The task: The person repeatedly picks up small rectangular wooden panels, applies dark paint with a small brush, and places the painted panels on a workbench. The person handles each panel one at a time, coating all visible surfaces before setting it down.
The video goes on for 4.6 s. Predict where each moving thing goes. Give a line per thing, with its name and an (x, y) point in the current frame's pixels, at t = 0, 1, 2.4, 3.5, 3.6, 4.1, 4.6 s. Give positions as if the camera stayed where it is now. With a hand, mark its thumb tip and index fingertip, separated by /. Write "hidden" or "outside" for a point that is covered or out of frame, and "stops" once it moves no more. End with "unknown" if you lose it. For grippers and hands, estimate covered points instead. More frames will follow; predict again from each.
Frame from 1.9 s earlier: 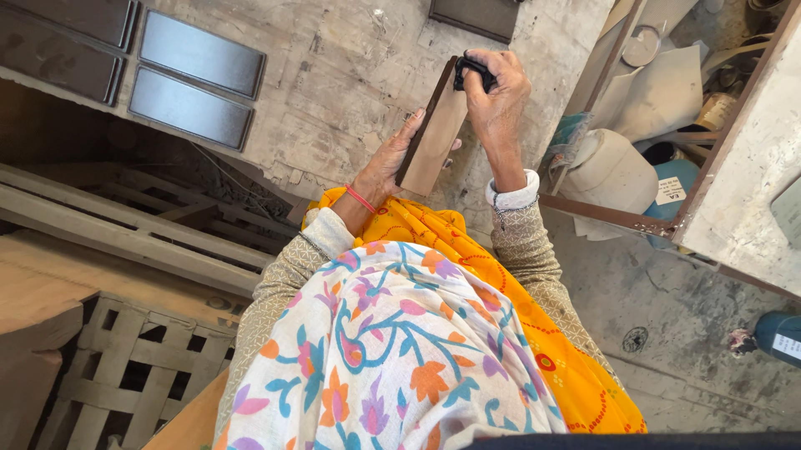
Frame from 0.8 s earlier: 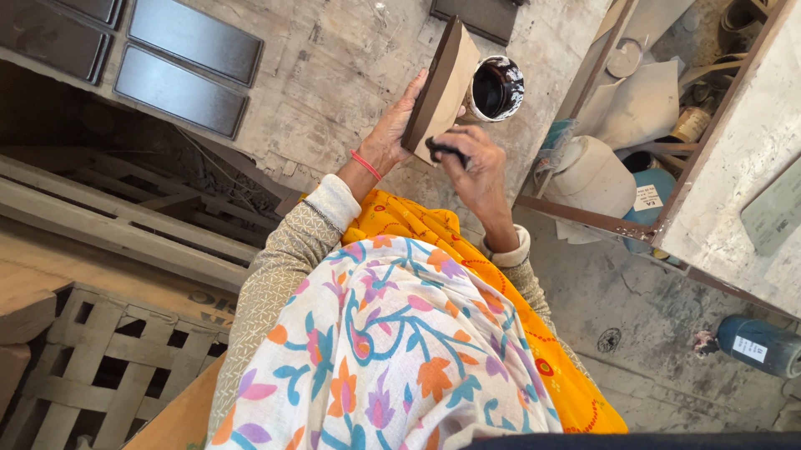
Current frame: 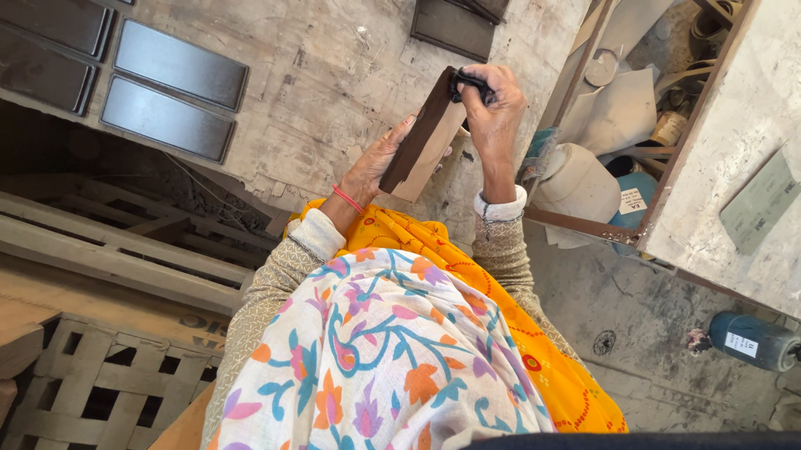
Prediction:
rectangular wooden panel: (423, 135) (420, 134) (422, 104) (419, 107) (423, 112) (419, 116) (424, 132)
black paint-soaked cloth applicator: (471, 85) (474, 91) (442, 157) (423, 170) (429, 156) (436, 127) (469, 92)
left hand: (408, 117)/(437, 114) (398, 117)/(422, 121) (400, 84)/(429, 86) (395, 92)/(420, 94) (398, 99)/(423, 105) (394, 104)/(422, 112) (405, 116)/(428, 123)
right hand: (468, 86)/(469, 72) (473, 97)/(467, 84) (439, 158)/(438, 145) (421, 173)/(418, 160) (428, 153)/(421, 142) (442, 132)/(433, 122) (471, 99)/(466, 88)

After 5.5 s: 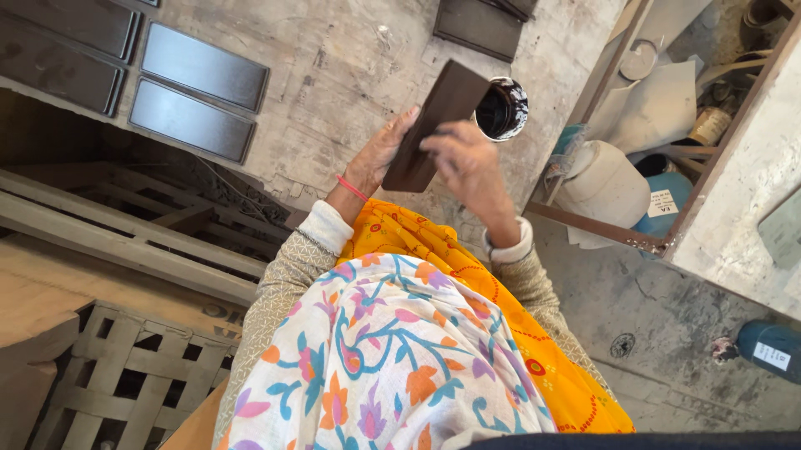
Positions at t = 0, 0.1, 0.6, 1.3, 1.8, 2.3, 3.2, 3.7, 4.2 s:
rectangular wooden panel: (434, 125) (423, 134) outside outside (236, 22) stops
rectangular wooden panel: hidden hidden outside outside outside outside (442, 66) (443, 152) (437, 151)
black paint-soaked cloth applicator: (434, 145) (453, 107) (479, 102) (477, 120) (474, 134) (489, 154) (510, 137) (493, 122) (493, 116)
left hand: (411, 111)/(432, 119) (408, 122)/(429, 134) outside (363, 43)/outside (323, 53)/outside (470, 18)/outside (391, 58)/(443, 80) (413, 146)/(442, 121) (417, 152)/(438, 119)
right hand: (436, 154)/(428, 141) (457, 112)/(449, 97) (475, 101)/(478, 89) (472, 121)/(474, 110) (472, 135)/(473, 122) (486, 154)/(489, 143) (503, 138)/(510, 123) (493, 117)/(502, 109) (492, 111)/(499, 100)

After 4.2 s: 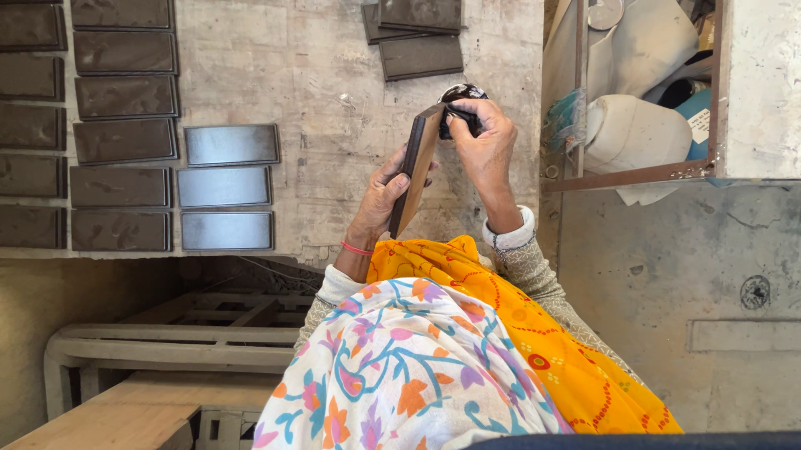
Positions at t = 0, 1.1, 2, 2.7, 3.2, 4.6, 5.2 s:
rectangular wooden panel: (417, 169) (413, 152) (414, 153) (418, 161) (417, 148) (417, 146) (412, 129)
black paint-soaked cloth applicator: (457, 119) (434, 113) (446, 107) (482, 107) (451, 133) (454, 94) (409, 186)
left hand: (407, 178)/(416, 144) (397, 142)/(424, 133) (392, 145)/(424, 135) (398, 150)/(426, 139) (392, 137)/(414, 132) (393, 136)/(418, 122) (383, 127)/(411, 115)
right hand: (455, 115)/(456, 104) (434, 116)/(426, 103) (450, 121)/(440, 117) (487, 117)/(475, 114) (452, 141)/(447, 140) (461, 94)/(450, 82) (411, 199)/(404, 194)

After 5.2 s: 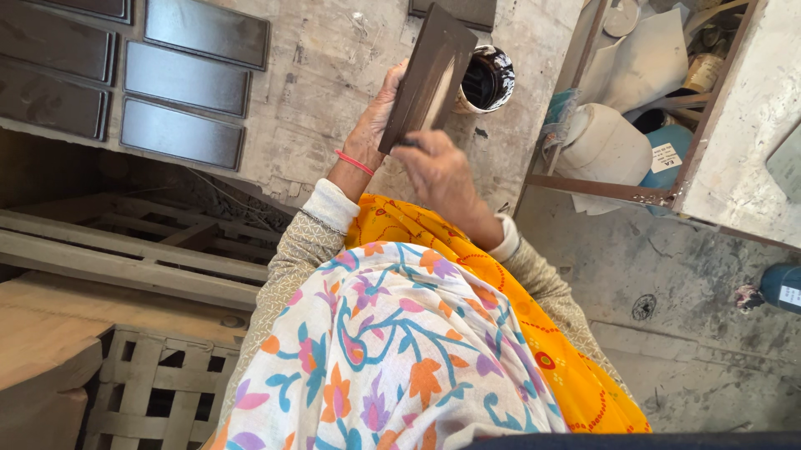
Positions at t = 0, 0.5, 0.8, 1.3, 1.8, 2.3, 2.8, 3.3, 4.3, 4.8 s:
rectangular wooden panel: (428, 80) (431, 102) (424, 87) (417, 87) (427, 105) (428, 86) (435, 84) (438, 92) (412, 82) (341, 19)
black paint-soaked cloth applicator: (409, 143) (467, 71) (422, 143) (419, 153) (489, 67) (401, 141) (434, 118) (408, 151) (416, 162) (436, 140)
left hand: (393, 67)/(425, 64) (409, 81)/(431, 75) (397, 66)/(427, 72) (386, 70)/(417, 71) (395, 90)/(426, 86) (406, 63)/(432, 66) (416, 66)/(436, 65) (419, 69)/(436, 76) (391, 52)/(417, 50) outside
right hand: (407, 158)/(402, 150) (470, 66)/(461, 60) (427, 155)/(417, 147) (419, 166)/(410, 161) (493, 72)/(489, 56) (404, 158)/(394, 150) (429, 117)/(422, 103) (411, 167)/(403, 161) (424, 176)/(409, 169) (441, 151)/(434, 142)

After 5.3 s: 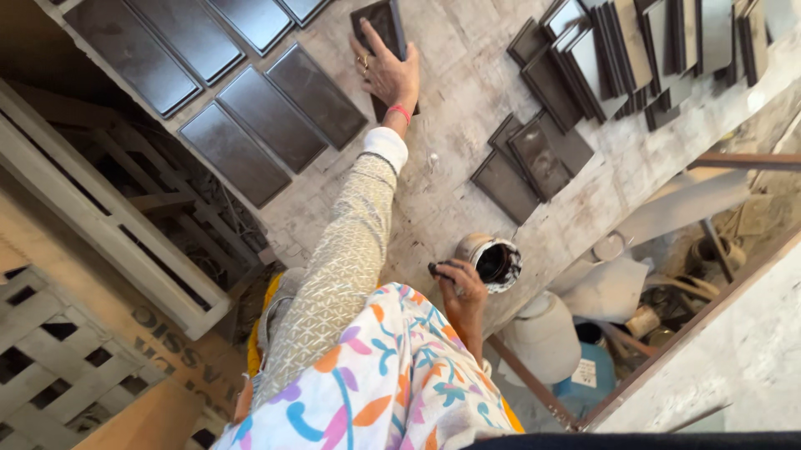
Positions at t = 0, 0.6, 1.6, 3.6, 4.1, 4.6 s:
rectangular wooden panel: (384, 56) (376, 60) (358, 77) stops
rectangular wooden panel: (541, 159) (541, 159) (541, 159) hidden (448, 180) (424, 230)
black paint-soaked cloth applicator: (439, 269) (449, 267) (475, 324) (465, 266) (470, 257) (502, 269)
left hand: (411, 36)/(353, 6) (429, 94)/(416, 59) (463, 171)/(493, 140) unknown
right hand: (441, 276)/(440, 267) (450, 272)/(450, 262) (471, 325)/(481, 318) (461, 267)/(471, 260) (468, 255)/(475, 247) (496, 271)/(499, 260)

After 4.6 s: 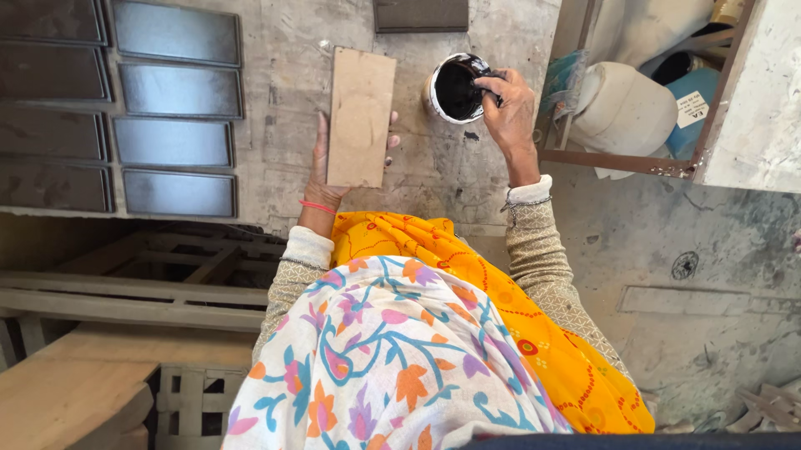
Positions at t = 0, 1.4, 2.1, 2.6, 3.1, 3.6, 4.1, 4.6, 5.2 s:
rectangular wooden panel: (360, 117) (396, 108) (420, 116) (430, 126) (430, 131) (421, 132) (418, 126) (419, 123) (421, 116)
black paint-soaked cloth applicator: (489, 85) (479, 82) (425, 154) (449, 107) (504, 44) (483, 71) (506, 74) (476, 70) (462, 99)
left hand: (315, 112)/(377, 102) (368, 94)/(414, 89) (404, 102)/(439, 107) (419, 112)/(450, 113) (415, 115)/(450, 115) (404, 119)/(438, 116) (394, 114)/(426, 111) (397, 110)/(430, 109) (397, 102)/(426, 99)
right hand: (486, 93)/(479, 80) (470, 83)/(471, 66) (422, 164)/(414, 151) (446, 109)/(444, 97) (506, 42)/(510, 25) (485, 70)/(490, 56) (511, 81)/(520, 61) (483, 74)/(484, 58) (467, 100)/(465, 87)

